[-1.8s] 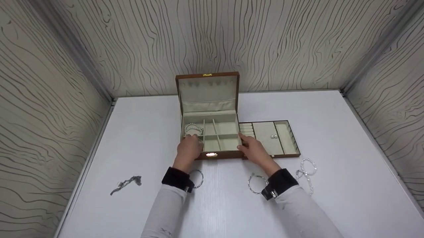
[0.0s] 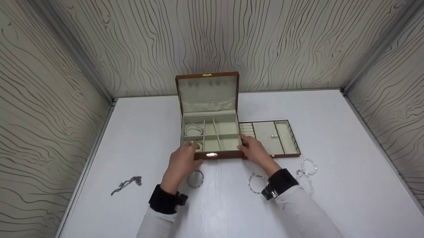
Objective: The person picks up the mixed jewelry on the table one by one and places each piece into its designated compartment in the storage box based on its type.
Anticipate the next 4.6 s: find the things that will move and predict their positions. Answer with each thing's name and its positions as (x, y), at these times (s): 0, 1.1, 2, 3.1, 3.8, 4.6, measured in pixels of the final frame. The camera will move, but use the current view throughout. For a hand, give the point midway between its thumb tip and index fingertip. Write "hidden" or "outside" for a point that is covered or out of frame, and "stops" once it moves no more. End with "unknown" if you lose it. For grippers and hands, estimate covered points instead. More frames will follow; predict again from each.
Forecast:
silver bangle: (195, 179) (196, 178) (201, 178) (221, 142) (230, 143) (230, 145)
left hand: (207, 161) (202, 184) (210, 185) (231, 146) (238, 147) (238, 151)

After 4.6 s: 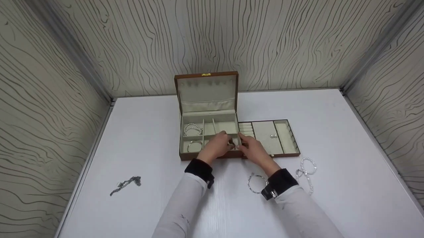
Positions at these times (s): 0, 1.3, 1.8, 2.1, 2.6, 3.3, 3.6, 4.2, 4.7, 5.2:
left hand: (238, 151) (234, 147) (222, 139) (200, 136) (187, 141) (186, 147) stops
right hand: (243, 145) (243, 145) (243, 144) (243, 145) (243, 144) (245, 147) (250, 149) (285, 154) (307, 171) (310, 181)

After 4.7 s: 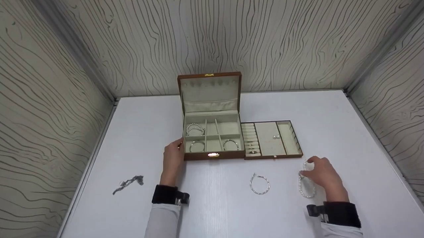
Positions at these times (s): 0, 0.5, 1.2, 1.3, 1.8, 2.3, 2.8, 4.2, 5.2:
white pearl strand: (306, 179) (307, 180) (304, 178) (303, 176) (304, 164) (280, 145) (244, 130) (214, 145) (212, 145)
right hand: (310, 172) (312, 183) (315, 177) (315, 173) (316, 157) (297, 138) (261, 125) (223, 149) (217, 157)

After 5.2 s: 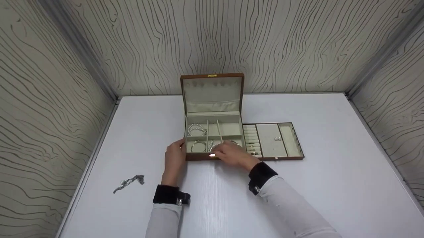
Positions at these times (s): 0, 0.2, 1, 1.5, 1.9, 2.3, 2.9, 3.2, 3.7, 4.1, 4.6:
twisted silver bangle: (261, 186) (261, 186) (261, 186) (261, 186) (261, 186) (260, 186) (258, 187) (258, 186) (257, 184) (255, 178) (252, 161)
right hand: (218, 158) (218, 156) (237, 151) (256, 177) (261, 192) (260, 194) (261, 195) (260, 195) (259, 192) (257, 185) (252, 168)

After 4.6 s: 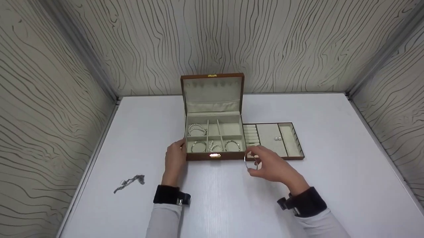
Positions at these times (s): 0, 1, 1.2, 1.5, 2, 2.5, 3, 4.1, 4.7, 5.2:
twisted silver bangle: (252, 161) (241, 128) (237, 129) (232, 130) (230, 131) stops
right hand: (252, 168) (243, 134) (239, 135) (235, 137) (233, 138) (236, 139) (237, 143) (244, 128) (249, 138) (249, 141)

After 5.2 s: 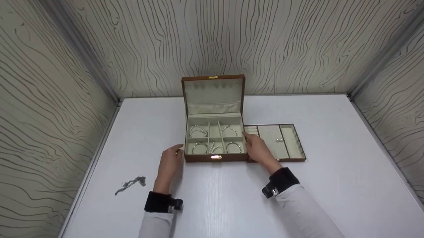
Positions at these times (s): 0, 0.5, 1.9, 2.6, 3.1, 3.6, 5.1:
dark silver chain necklace: (131, 183) hidden (146, 181) (158, 167) (163, 171) (157, 177) (162, 149)
left hand: (187, 153) (150, 176) (152, 184) (159, 167) (166, 168) (149, 182) (165, 130)

